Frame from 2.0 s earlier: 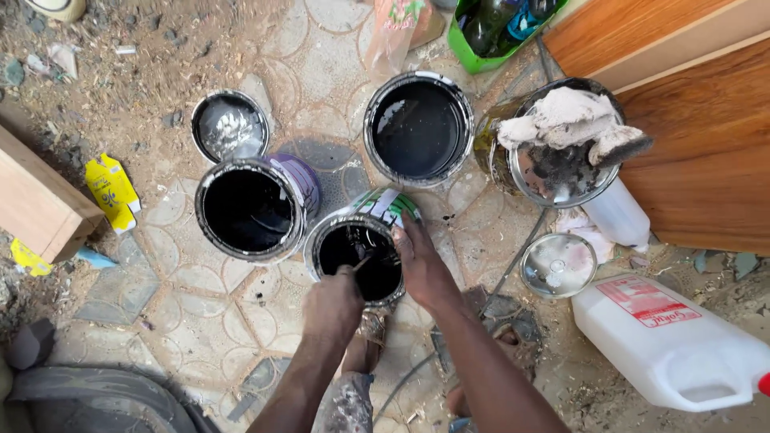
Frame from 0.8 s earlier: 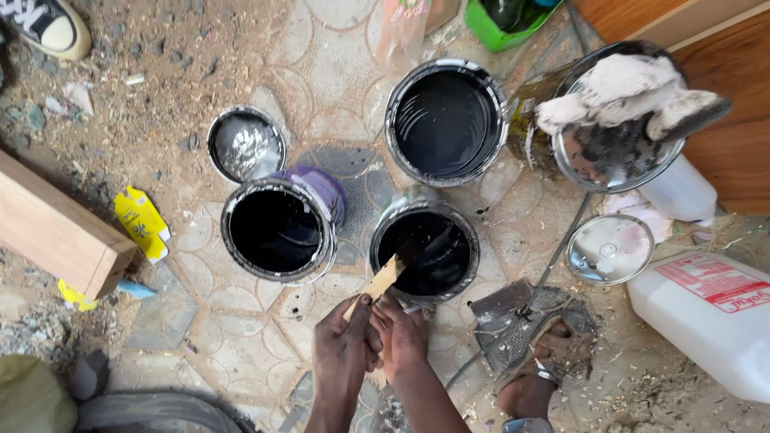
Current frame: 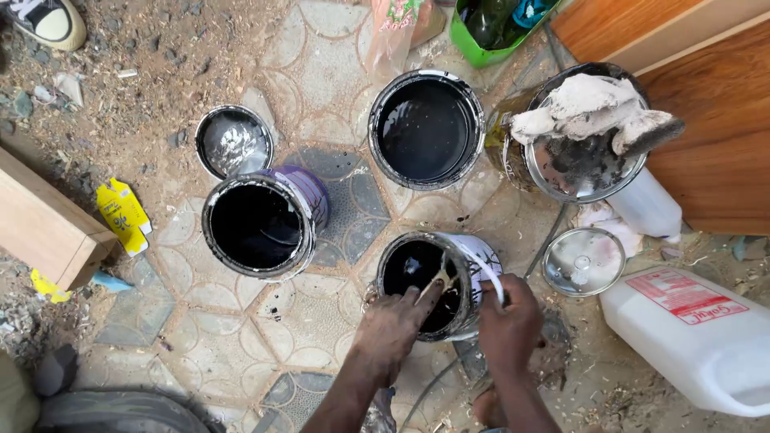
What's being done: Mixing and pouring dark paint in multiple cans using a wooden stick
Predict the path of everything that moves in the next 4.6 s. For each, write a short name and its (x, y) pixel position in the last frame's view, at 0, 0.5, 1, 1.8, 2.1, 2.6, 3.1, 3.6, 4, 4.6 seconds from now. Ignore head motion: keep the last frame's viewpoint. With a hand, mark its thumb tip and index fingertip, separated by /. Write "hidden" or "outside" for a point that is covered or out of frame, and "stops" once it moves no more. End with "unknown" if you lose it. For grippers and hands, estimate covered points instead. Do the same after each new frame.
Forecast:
wooden stirring stick: (438, 281) (409, 299) (401, 297) (384, 218) (384, 212) (377, 208) (382, 217) (387, 218) stops
paint can with green and white label: (436, 285) (445, 282) (504, 265) (498, 172) (459, 138) (398, 99) (398, 112) (415, 118) (431, 108) (444, 100)
left hand: (401, 332)/(438, 280) (390, 320)/(396, 304) (373, 331)/(382, 320) (371, 239)/(378, 233) (371, 229)/(381, 232) (367, 229)/(374, 228) (372, 228)/(385, 233) (376, 238)/(385, 242) (384, 240)/(395, 249) (381, 242)/(390, 247)
right hand: (490, 292)/(487, 283) (488, 319)/(507, 288) (543, 334)/(575, 322) (514, 205)/(607, 226) (493, 185)/(587, 179) (470, 153)/(522, 119) (444, 176)/(460, 149) (427, 188)/(415, 171) (423, 191)/(403, 173) (458, 180)/(442, 121)

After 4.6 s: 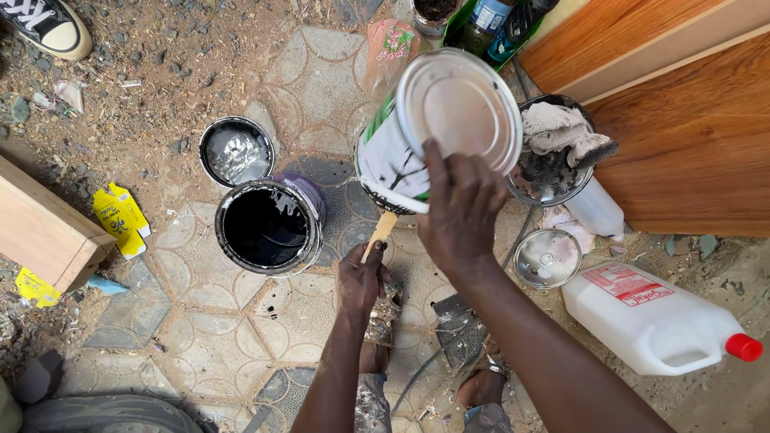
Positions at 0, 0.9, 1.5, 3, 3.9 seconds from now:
wooden stirring stick: (384, 227) (346, 203) hidden (411, 212) (438, 221)
paint can with green and white label: (436, 135) (437, 260) (369, 252) stops
paint can with white and red label: (394, 151) (394, 151) (413, 139) (407, 187) (435, 232)
left hand: (375, 246)/(383, 250) (324, 232)/(326, 222) (377, 147)/(375, 153) (392, 216)/(401, 232) (435, 225)/(441, 236)
right hand: (442, 189)/(428, 143) (464, 304)/(474, 273) (405, 253)/(425, 234) (423, 252)/(427, 233) (482, 264)/(483, 250)

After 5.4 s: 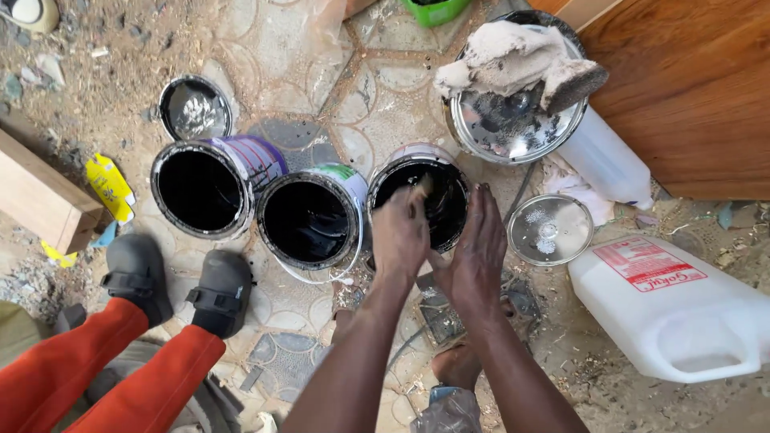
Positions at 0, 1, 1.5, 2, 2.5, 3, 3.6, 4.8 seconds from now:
wooden stirring stick: (422, 190) (426, 188) (423, 182) (413, 175) (400, 172) (399, 210) (431, 218) (410, 213)
paint can with white and red label: (419, 200) (420, 192) (423, 192) (427, 189) stops
left hand: (421, 209)/(425, 209) (417, 216)/(421, 200) (412, 202)/(421, 188) (407, 194)/(418, 176) (394, 199)/(400, 180) (395, 237)/(401, 220) (425, 243)/(426, 223) (403, 242)/(407, 230)

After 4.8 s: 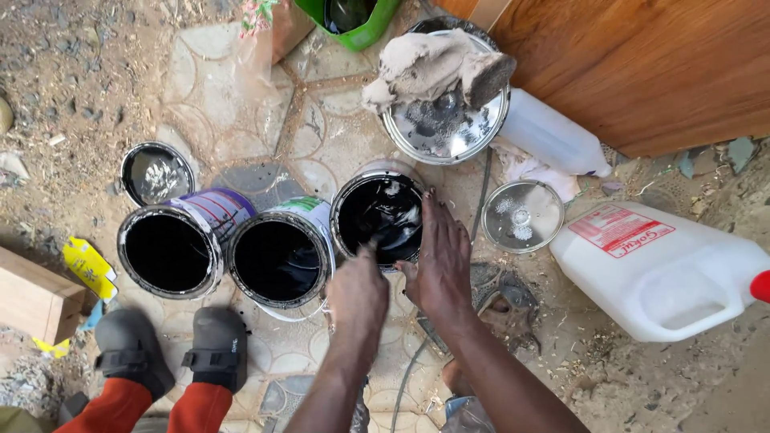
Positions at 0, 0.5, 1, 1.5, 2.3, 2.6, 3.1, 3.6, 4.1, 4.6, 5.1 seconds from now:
wooden stirring stick: (372, 245) (394, 248) (394, 230) (368, 207) (383, 211) (396, 248) (387, 223) (365, 216) (368, 246) (367, 237) (361, 235)
left hand: (370, 274)/(374, 261) (391, 270)/(394, 258) (389, 255)/(397, 236) (367, 233)/(371, 215) (376, 231)/(385, 218) (387, 266)/(390, 266) (370, 240)/(382, 233) (352, 232)/(363, 222) (374, 266)/(375, 261) (369, 255)/(380, 257) (362, 252)/(368, 250)

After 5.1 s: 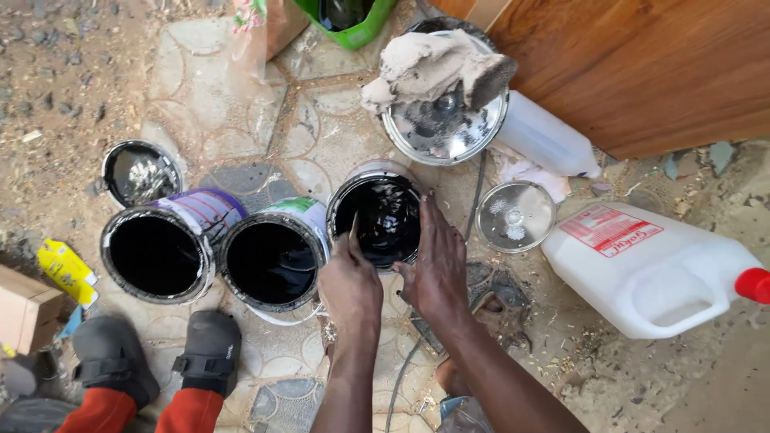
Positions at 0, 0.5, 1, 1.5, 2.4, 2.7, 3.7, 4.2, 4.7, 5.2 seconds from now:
wooden stirring stick: (354, 229) (364, 221) (379, 229) (391, 232) (364, 221) (360, 229) (389, 230) (395, 248) (368, 246) (367, 227)
left hand: (355, 246)/(360, 244) (358, 235)/(367, 229) (367, 241)/(378, 234) (383, 244)/(395, 234) (357, 237)/(361, 231) (359, 245)/(359, 239) (373, 250)/(381, 249) (397, 265)/(401, 268) (374, 272)/(376, 274) (367, 252)/(371, 245)

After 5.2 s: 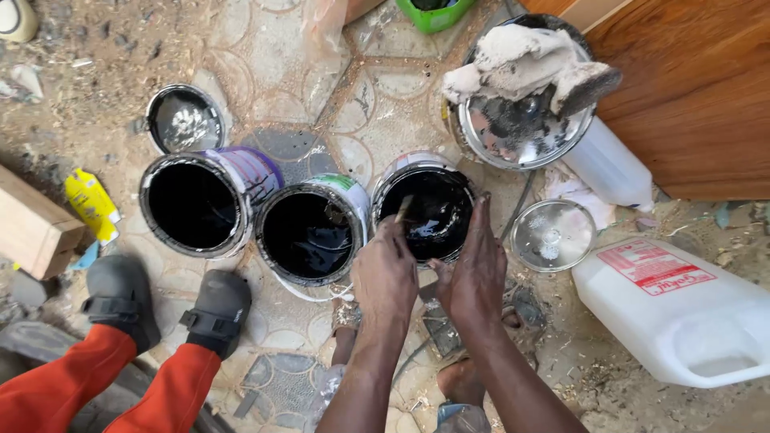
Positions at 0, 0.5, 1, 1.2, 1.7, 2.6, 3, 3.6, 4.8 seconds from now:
wooden stirring stick: (402, 210) (424, 228) (418, 244) (394, 224) (400, 209) (402, 223) (435, 232) (420, 217) (401, 220)
left hand: (399, 237)/(402, 231) (418, 236)/(427, 247) (436, 278)/(422, 261) (392, 249)/(395, 245) (399, 222)/(405, 224) (400, 241)/(403, 247) (428, 241)/(442, 236) (403, 232)/(409, 230) (400, 245)/(402, 238)
right hand: (434, 264)/(482, 201) (431, 267)/(482, 199) (446, 271)/(480, 200) (440, 271)/(479, 203) (450, 274)/(482, 201) (455, 273)/(485, 204) (459, 276)/(484, 201) (454, 274)/(483, 204) (460, 277)/(486, 205)

